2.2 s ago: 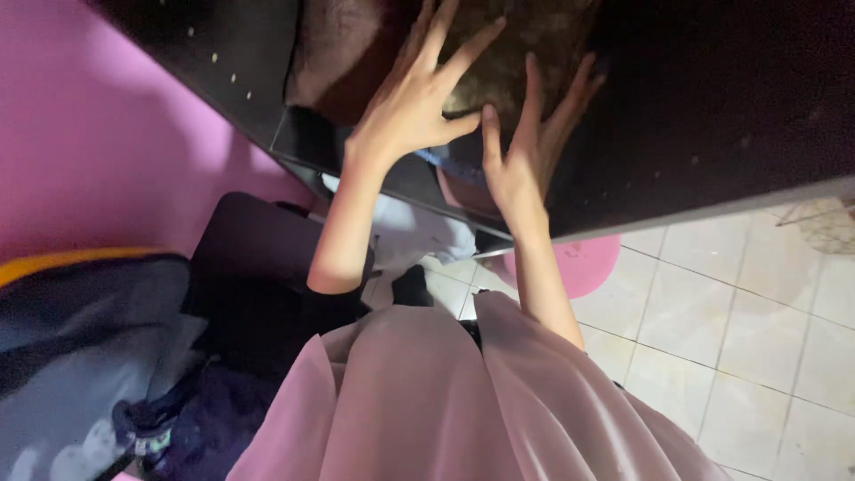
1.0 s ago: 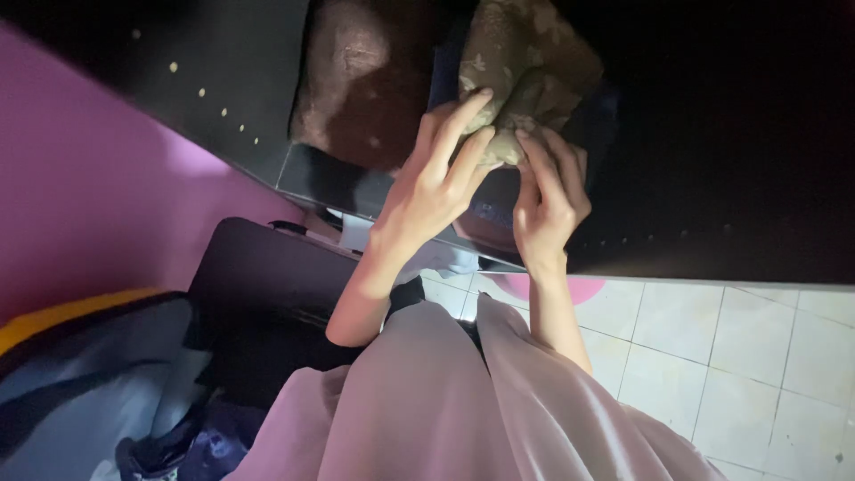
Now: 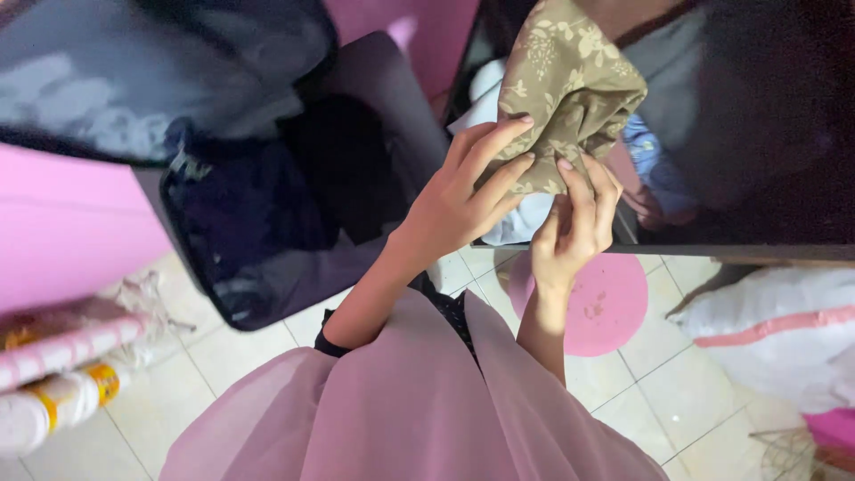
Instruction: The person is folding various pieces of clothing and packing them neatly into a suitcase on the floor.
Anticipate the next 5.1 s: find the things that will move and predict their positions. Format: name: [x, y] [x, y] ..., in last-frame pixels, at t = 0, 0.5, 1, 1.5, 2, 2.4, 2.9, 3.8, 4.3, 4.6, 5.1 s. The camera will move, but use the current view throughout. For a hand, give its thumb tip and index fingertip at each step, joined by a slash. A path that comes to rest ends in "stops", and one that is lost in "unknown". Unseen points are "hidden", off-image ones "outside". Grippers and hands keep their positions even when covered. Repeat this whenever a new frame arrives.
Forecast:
olive floral folded cloth: [566, 96] [355, 148] [225, 200] [169, 235] [236, 244] [259, 232] [271, 226] [292, 218] stops
left hand: [521, 198]/[527, 157] [367, 239]/[343, 209] [259, 278]/[219, 252] [204, 308]/[166, 281] [260, 295]/[239, 266] [277, 252]/[254, 215] [286, 238]/[262, 190] [323, 271]/[288, 206] [434, 282]/[443, 209] [470, 287]/[494, 217] [501, 260]/[526, 189]
right hand: [562, 194]/[564, 164] [397, 218]/[386, 198] [288, 254]/[265, 239] [238, 281]/[204, 271] [303, 267]/[291, 254] [293, 239]/[276, 214] [290, 241]/[266, 186] [313, 238]/[317, 197] [455, 247]/[489, 217] [492, 252]/[527, 227] [542, 236]/[570, 214]

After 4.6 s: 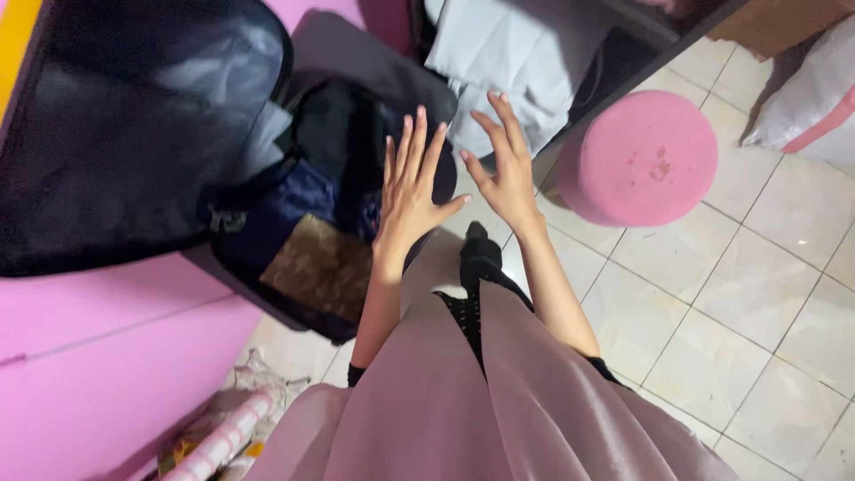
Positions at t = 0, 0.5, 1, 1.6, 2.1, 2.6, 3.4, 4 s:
left hand: [469, 198]/[440, 124] [479, 162]/[453, 88] [515, 30]/outside outside outside outside outside [534, 46]/outside
right hand: [464, 157]/[474, 114] [490, 113]/[498, 78] outside outside outside outside outside [601, 21]/[595, 0]

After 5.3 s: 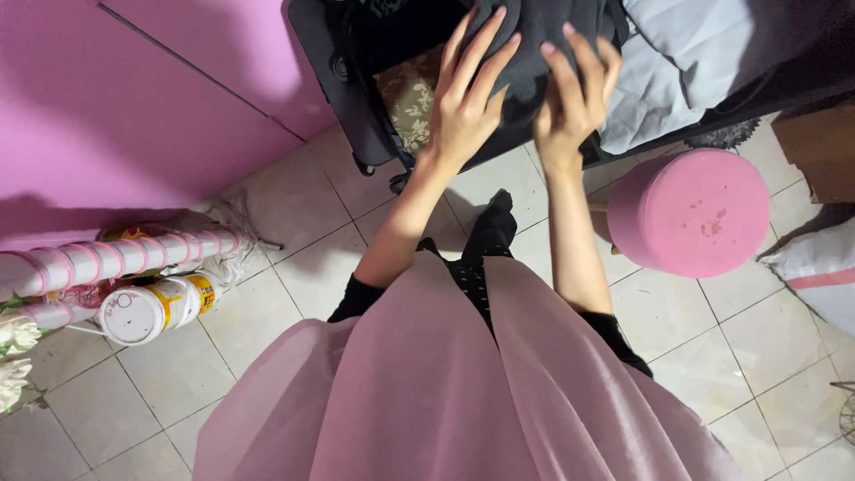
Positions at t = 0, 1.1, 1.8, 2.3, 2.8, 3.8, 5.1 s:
dark gray folded garment: [537, 47] [489, 42] [481, 42] [465, 118] stops
left hand: [502, 78]/[516, 37] [484, 101]/[487, 20] [478, 106]/[479, 37] [519, 119]/[526, 99] [631, 124]/[646, 103] outside outside
right hand: [560, 72]/[549, 50] [484, 92]/[495, 27] [478, 95]/[479, 47] [548, 92]/[548, 70] [689, 99]/[700, 73] outside outside

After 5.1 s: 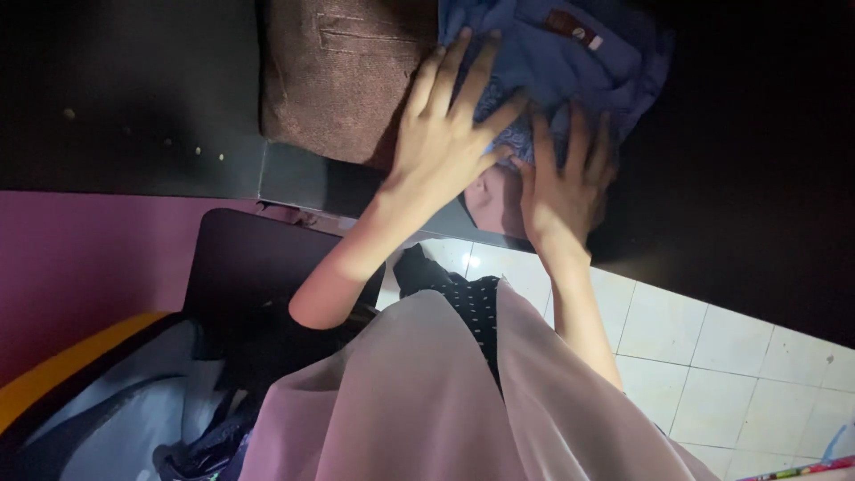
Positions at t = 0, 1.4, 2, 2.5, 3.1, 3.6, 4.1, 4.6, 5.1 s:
blue embroidered shirt: [561, 73] [500, 146] [493, 183] [459, 220] [329, 328] [304, 345] [302, 304] [297, 313] [292, 352]
left hand: [506, 150]/[522, 95] [442, 233]/[466, 212] [431, 269]/[478, 237] [433, 329]/[452, 312] [325, 456]/[311, 459] [311, 441]/[274, 433] [316, 392]/[256, 361] [313, 398]/[253, 373] [314, 441]/[264, 409]
right hand: [518, 163]/[535, 115] [516, 246]/[506, 213] [502, 269]/[512, 246] [493, 313]/[489, 304] [373, 411]/[350, 410] [327, 412]/[287, 393] [279, 381]/[255, 354] [281, 388]/[257, 361] [287, 436]/[264, 408]

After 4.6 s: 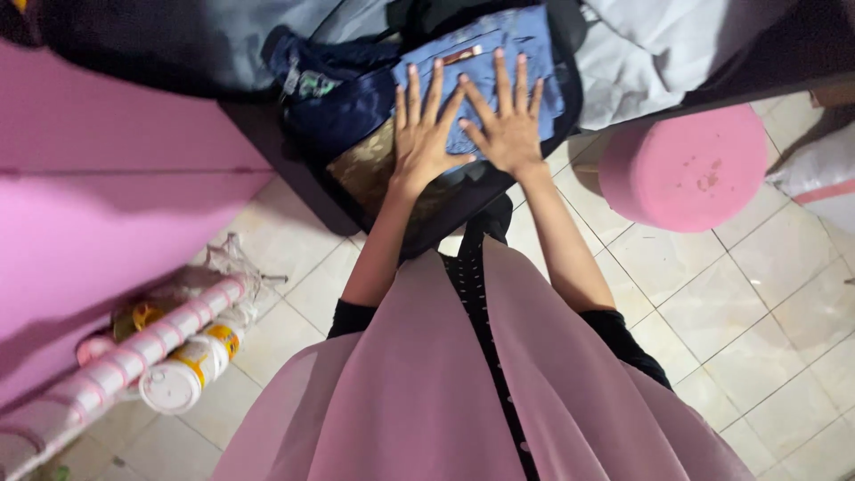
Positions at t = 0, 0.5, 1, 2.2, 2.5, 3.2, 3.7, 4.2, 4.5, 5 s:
blue embroidered shirt: [474, 87] [450, 121] [499, 153] stops
left hand: [472, 160]/[461, 80] [452, 198]/[442, 127] [557, 164]/[560, 111] outside outside outside outside outside outside outside
right hand: [460, 124]/[462, 78] [445, 169]/[448, 124] [604, 164]/[644, 127] outside outside outside outside outside outside outside

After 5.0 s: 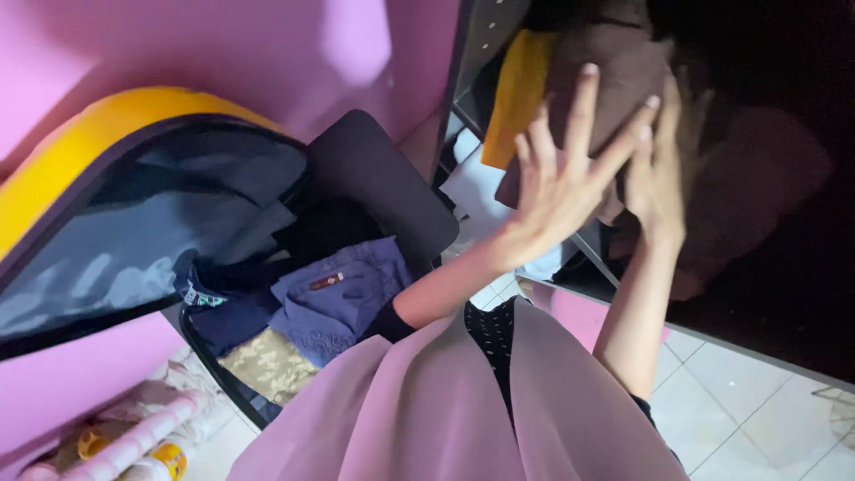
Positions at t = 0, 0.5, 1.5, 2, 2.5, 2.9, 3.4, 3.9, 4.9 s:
brown folded trousers: [604, 107] [593, 114] [620, 180] [568, 261] [375, 310] [342, 299] [335, 283] [343, 285] [351, 275]
left hand: [609, 141]/[647, 110] [578, 141]/[587, 100] [568, 194]/[618, 167] [546, 269]/[576, 257] [386, 345]/[352, 329] [375, 347]/[333, 305] [370, 311]/[341, 264] [368, 312]/[346, 263] [362, 287]/[344, 232]
right hand: [643, 117]/[667, 73] [605, 137]/[661, 87] [615, 191]/[625, 177] [581, 245]/[582, 231] [406, 310]/[396, 295] [390, 300]/[393, 267] [365, 260]/[355, 237] [389, 274]/[373, 256] [365, 250]/[363, 223]

